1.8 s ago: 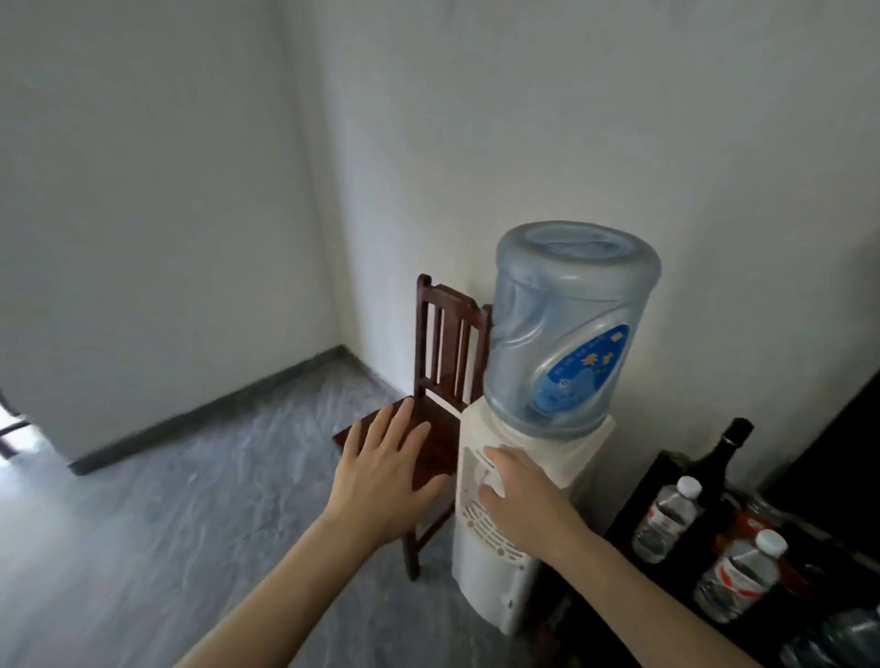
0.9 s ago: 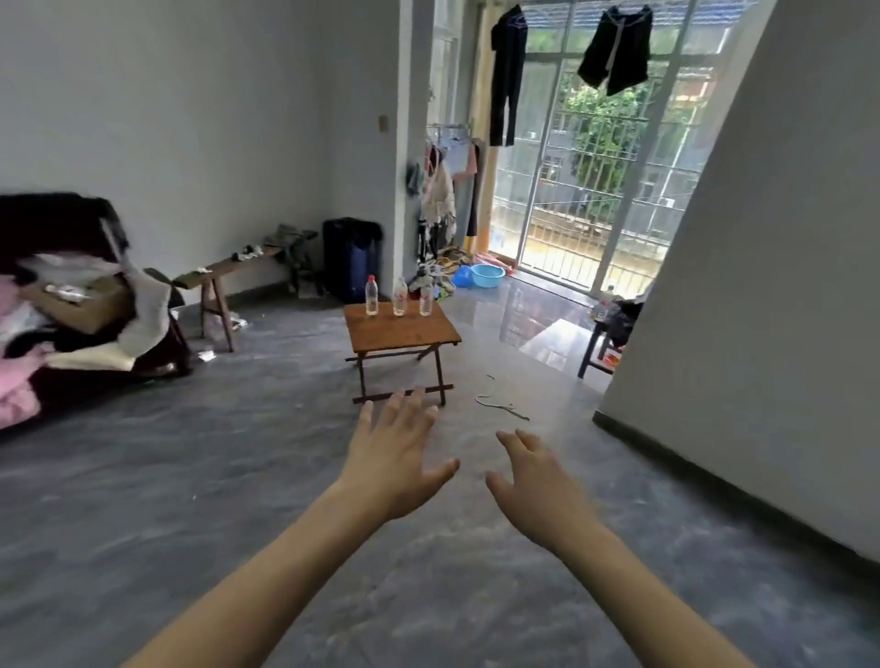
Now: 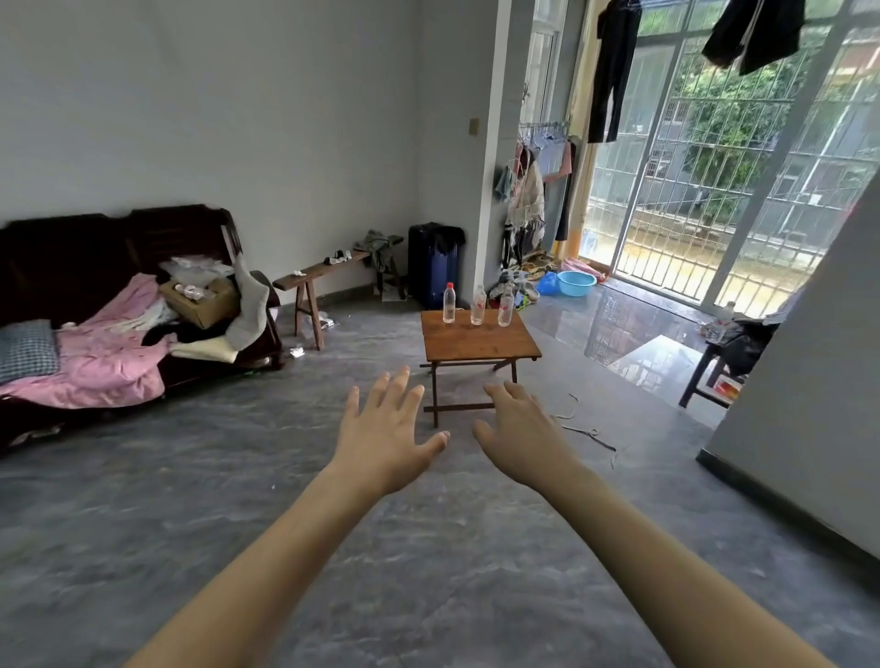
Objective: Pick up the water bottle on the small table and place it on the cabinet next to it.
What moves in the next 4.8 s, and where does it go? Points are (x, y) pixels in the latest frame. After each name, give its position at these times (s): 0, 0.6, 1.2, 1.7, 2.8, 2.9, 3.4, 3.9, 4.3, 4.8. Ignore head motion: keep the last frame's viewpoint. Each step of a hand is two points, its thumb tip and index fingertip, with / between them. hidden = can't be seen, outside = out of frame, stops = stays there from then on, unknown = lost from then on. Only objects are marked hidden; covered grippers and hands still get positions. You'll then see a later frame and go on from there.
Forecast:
left hand: (446, 427)/(419, 377) (447, 339)/(430, 310) (489, 288)/(473, 266) (499, 269)/(482, 251) (468, 238)/(457, 228) (471, 237)/(460, 227) (478, 237)/(467, 230) (476, 247)/(466, 241) (478, 264)/(472, 255) (481, 294)/(471, 281)
right hand: (476, 419)/(487, 383) (475, 336)/(485, 315) (508, 282)/(513, 267) (516, 265)/(518, 254) (486, 234)/(488, 230) (488, 234)/(490, 230) (495, 234)/(495, 231) (489, 235)/(491, 233) (489, 249)/(490, 248) (485, 289)/(486, 292)

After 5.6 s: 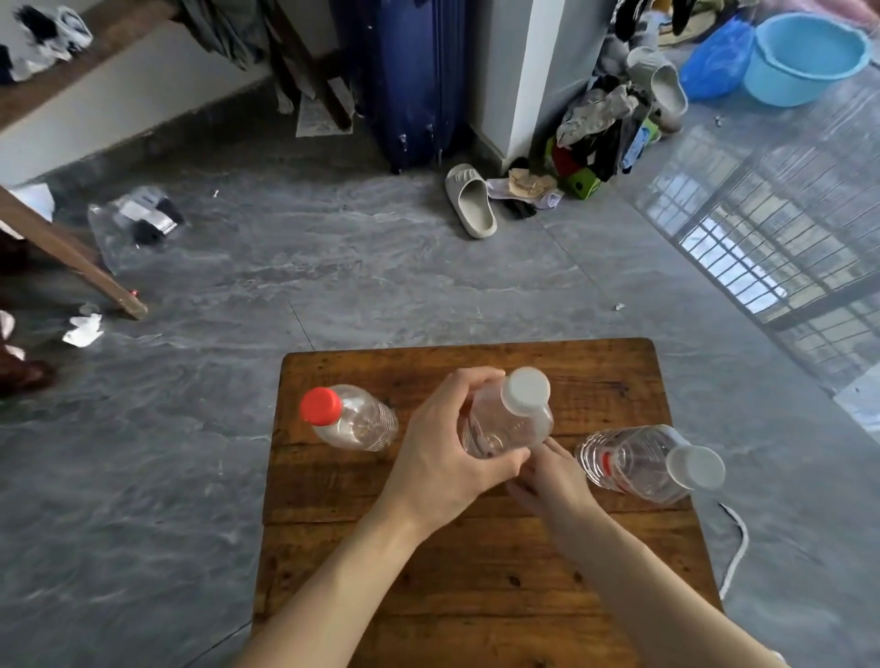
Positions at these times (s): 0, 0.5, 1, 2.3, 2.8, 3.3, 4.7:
clear water bottle with white cap and red label: (507, 416) (585, 239) hidden hidden hidden hidden hidden
left hand: (527, 456)/(503, 380) (781, 234)/outside unknown
right hand: (523, 454)/(506, 444) (565, 369)/(511, 379) unknown

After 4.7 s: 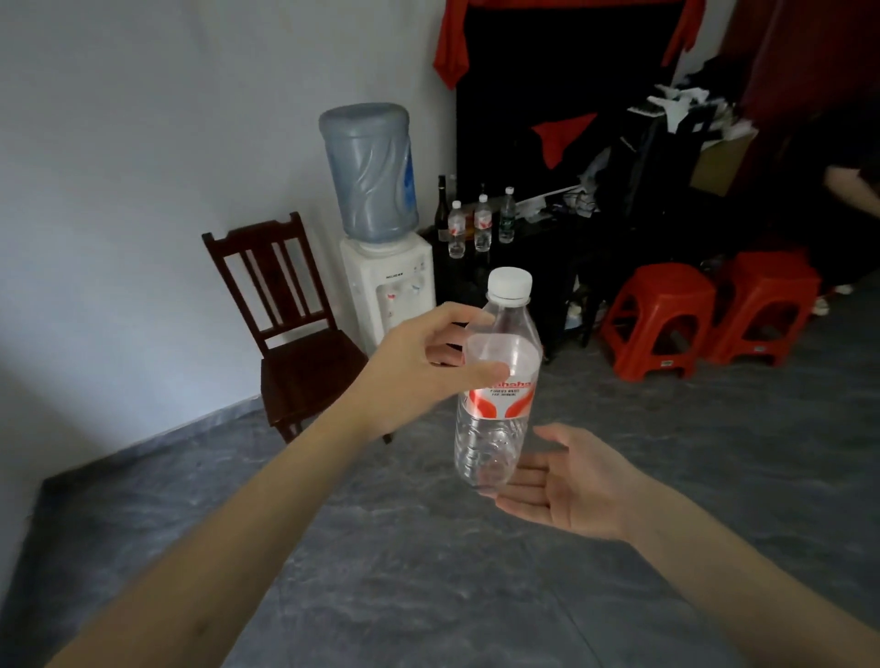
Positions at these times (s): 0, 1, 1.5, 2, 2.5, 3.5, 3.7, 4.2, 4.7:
clear water bottle with white cap and red label: (499, 381) (509, 231) (509, 203) (551, 180) (549, 178) (531, 204) stops
left hand: (505, 369)/(495, 322) (512, 205)/(507, 190) (512, 185)/(504, 170) (559, 159)/(549, 151) (558, 161)/(545, 155) (537, 190)/(528, 183) (536, 200)/(525, 195) (534, 218)/(522, 214) (535, 210)/(518, 205)
right hand: (528, 433)/(494, 467) (525, 272)/(506, 296) (530, 239)/(514, 257) (569, 215)/(554, 227) (564, 207)/(553, 217) (540, 220)/(534, 230) (537, 229)/(532, 239) (536, 236)/(533, 239) (534, 217)/(532, 218)

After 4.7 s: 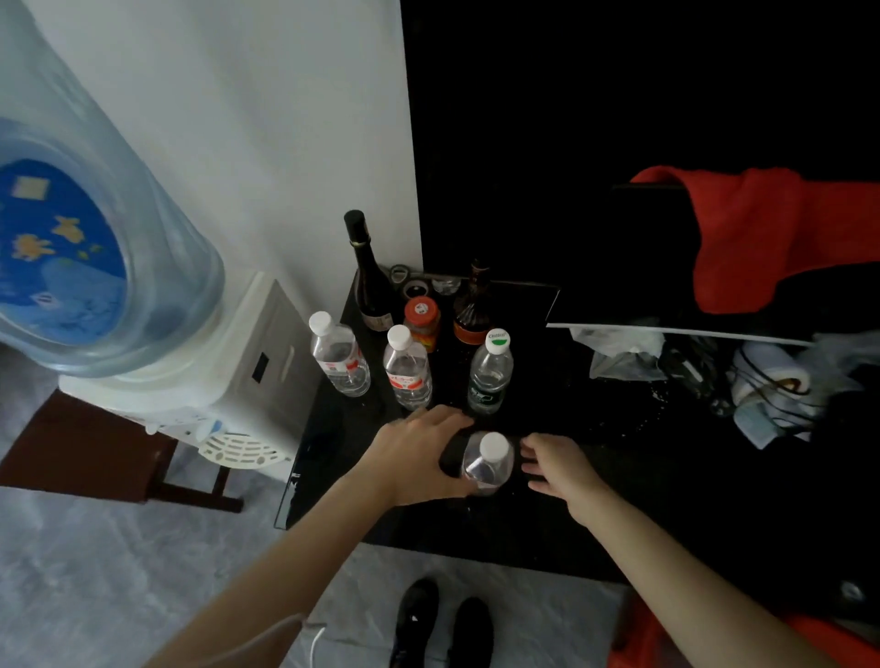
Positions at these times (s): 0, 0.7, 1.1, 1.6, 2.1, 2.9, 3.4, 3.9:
left hand: (478, 479)/(474, 411) outside unknown
right hand: (525, 441)/(515, 446) (37, 516)/(22, 446) outside unknown

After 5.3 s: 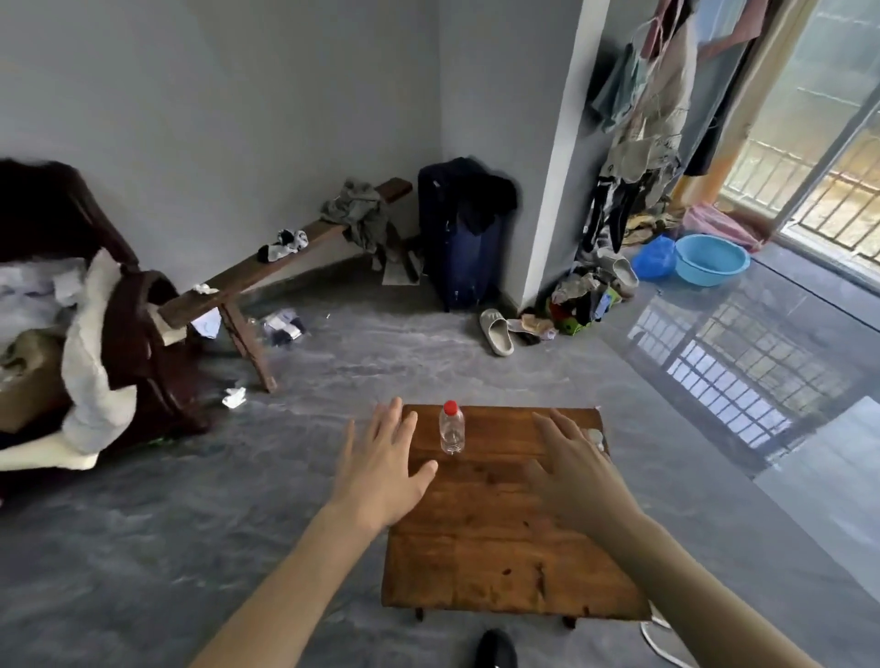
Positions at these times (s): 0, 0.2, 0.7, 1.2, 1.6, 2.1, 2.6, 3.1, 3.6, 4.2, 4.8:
clear water bottle with red cap: (452, 428) (452, 428) (452, 428) (452, 428) (451, 426) (462, 376) (513, 254) (628, 163) (674, 125) outside hidden
left hand: (434, 451)/(409, 398) (436, 435)/(410, 393) (443, 456)/(425, 437) (457, 453)/(432, 420) (460, 440)/(449, 415) (465, 386)/(454, 359) (530, 253)/(513, 228) (662, 159)/(651, 112) (696, 121)/(712, 68) outside unknown
right hand: (527, 456)/(533, 409) (522, 431)/(525, 393) (493, 440)/(495, 414) (471, 456)/(473, 432) (464, 450)/(461, 436) (475, 406)/(454, 412) (550, 325)/(512, 341) (645, 258)/(587, 283) (686, 245)/(610, 270) outside unknown

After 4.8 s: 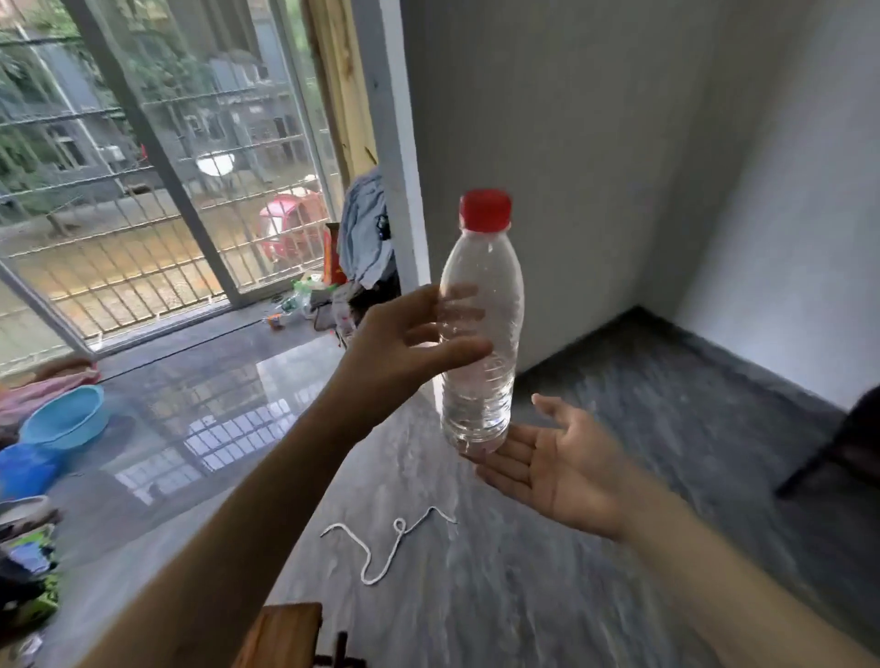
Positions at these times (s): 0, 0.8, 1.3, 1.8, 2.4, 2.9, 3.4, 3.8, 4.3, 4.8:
clear water bottle with red cap: (481, 324) outside outside outside hidden hidden hidden hidden hidden hidden
left hand: (488, 341)/(480, 289) outside outside outside unknown
right hand: (523, 401)/(469, 433) outside/(785, 444) outside outside unknown

